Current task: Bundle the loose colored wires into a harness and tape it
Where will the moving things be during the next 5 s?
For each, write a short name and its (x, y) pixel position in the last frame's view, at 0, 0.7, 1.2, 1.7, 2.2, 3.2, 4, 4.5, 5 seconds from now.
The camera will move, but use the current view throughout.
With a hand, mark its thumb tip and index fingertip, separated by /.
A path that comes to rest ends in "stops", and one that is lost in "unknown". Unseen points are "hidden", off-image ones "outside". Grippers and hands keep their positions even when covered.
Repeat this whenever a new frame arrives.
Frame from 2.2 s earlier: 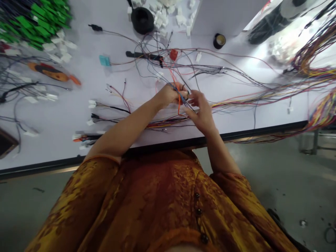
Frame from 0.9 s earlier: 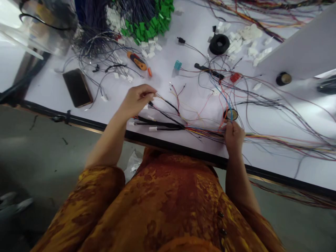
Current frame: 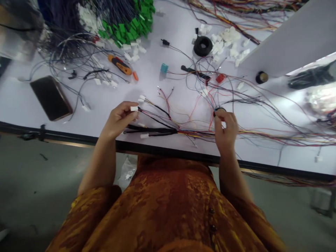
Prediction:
colored wire harness: (210, 132) (212, 132) (210, 132) (212, 132) (213, 132) (217, 130) (214, 127) stops
left hand: (137, 114)/(139, 106) (190, 127)/(192, 126) (211, 121)/(214, 118) (219, 119)/(219, 115) (219, 114)/(218, 113) (213, 97)/(215, 97) (202, 93)/(200, 95) (196, 108)/(196, 107) (206, 97)/(207, 98)
right hand: (217, 118)/(215, 113) (239, 127)/(234, 126) (242, 129)/(235, 126) (229, 133)/(227, 130) (222, 127)/(225, 126) (230, 116)/(225, 117) (205, 95)/(199, 93) (221, 89)/(210, 86) (224, 92)/(214, 86)

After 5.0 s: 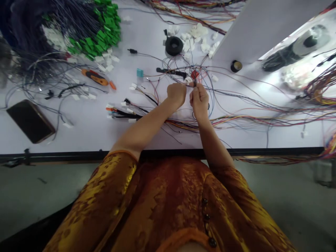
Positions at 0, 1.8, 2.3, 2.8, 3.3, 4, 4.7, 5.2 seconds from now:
left hand: (185, 93)/(186, 94) (160, 111)/(160, 107) (156, 108)/(159, 103) (153, 68)/(154, 67) (162, 72)/(161, 64) (169, 84)/(164, 84) (142, 89)/(139, 95) (167, 105)/(166, 103)
right hand: (196, 85)/(188, 82) (181, 94)/(178, 87) (174, 104)/(173, 104) (169, 108)/(166, 110) (168, 110)/(163, 111) (167, 110)/(162, 111) (171, 105)/(173, 113) (172, 104)/(171, 111)

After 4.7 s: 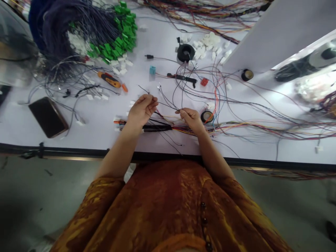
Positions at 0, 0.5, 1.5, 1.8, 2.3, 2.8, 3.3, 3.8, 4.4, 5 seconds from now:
left hand: (153, 94)/(149, 99) (175, 110)/(175, 108) (176, 99)/(176, 98) (173, 93)/(175, 92) (175, 85)/(169, 88) (171, 80)/(169, 74) (154, 95)/(154, 92) (145, 103)/(144, 102) (180, 100)/(175, 105) (175, 99)/(172, 103)
right hand: (180, 110)/(181, 119) (181, 110)/(179, 117) (180, 111)/(177, 117) (179, 112)/(177, 117) (179, 113)/(176, 117) (178, 113)/(175, 117) (178, 113)/(179, 117) (189, 104)/(185, 109) (185, 106)/(186, 112) (183, 110)/(181, 113)

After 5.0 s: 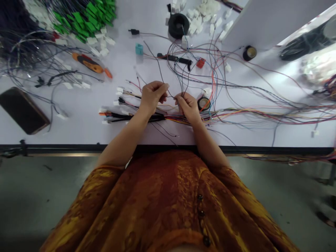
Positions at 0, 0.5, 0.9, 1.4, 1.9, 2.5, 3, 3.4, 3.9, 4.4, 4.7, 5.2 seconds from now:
colored wire harness: (199, 118) (199, 117) (200, 118) (196, 120) (193, 117) (185, 113) (185, 112) (186, 113) (186, 112) (189, 113) (190, 113) (194, 116)
left hand: (167, 84)/(164, 89) (167, 82)/(166, 89) (167, 95)/(167, 95) (136, 89)/(136, 87) (118, 106)/(119, 100) (114, 96)/(118, 92) (115, 96)/(118, 101) (116, 97)/(121, 103) (122, 100)/(123, 106) (121, 100)/(123, 105) (119, 98)/(121, 104) (119, 105)/(120, 105)
right hand: (176, 97)/(175, 101) (175, 97)/(173, 103) (186, 87)/(182, 93) (182, 89)/(187, 89) (127, 92)/(126, 95) (123, 98)/(129, 106) (125, 99)/(128, 104) (125, 103)/(130, 108) (125, 103)/(131, 109) (126, 103)/(131, 109) (127, 101)/(132, 108) (130, 107)/(133, 112)

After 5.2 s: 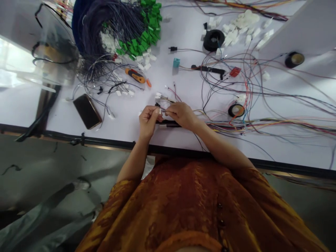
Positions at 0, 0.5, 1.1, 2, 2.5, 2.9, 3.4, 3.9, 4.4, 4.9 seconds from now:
thin black tape roll: (236, 110) (236, 110) (235, 111) (180, 104) (176, 105) (168, 105) (165, 114) (166, 108) (178, 104) (182, 105)
left hand: (160, 110)/(158, 110) (162, 107)/(162, 113) (160, 107)/(159, 112) (166, 109)/(164, 113) (165, 110)/(164, 110) (164, 107)/(163, 107) (162, 103)/(158, 108) stops
right hand: (165, 112)/(167, 117) (169, 111)/(169, 114) (236, 110)/(229, 107) (179, 107)/(175, 98) (172, 98)/(173, 99) (166, 96)/(166, 99) (167, 122)/(161, 124) (171, 109)/(174, 106) (176, 109)/(173, 102) (179, 96)/(180, 98)

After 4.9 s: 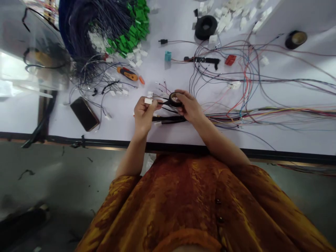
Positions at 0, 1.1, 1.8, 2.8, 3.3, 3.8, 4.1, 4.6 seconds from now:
thin black tape roll: (176, 99) (182, 100) (185, 101) (174, 101) (192, 99) (191, 106) (179, 108) (175, 99)
left hand: (157, 99)/(155, 103) (166, 101)/(168, 103) (164, 100)/(166, 100) (183, 118)/(185, 116) (176, 98)/(176, 100) (183, 96)/(180, 101) (185, 97)/(180, 99) (180, 110)/(186, 107)
right hand: (172, 91)/(174, 93) (182, 96)/(180, 92) (185, 96)/(183, 94) (175, 98)/(177, 98) (193, 96)/(191, 95) (190, 109)/(189, 97) (178, 120)/(177, 104) (178, 94)/(175, 94)

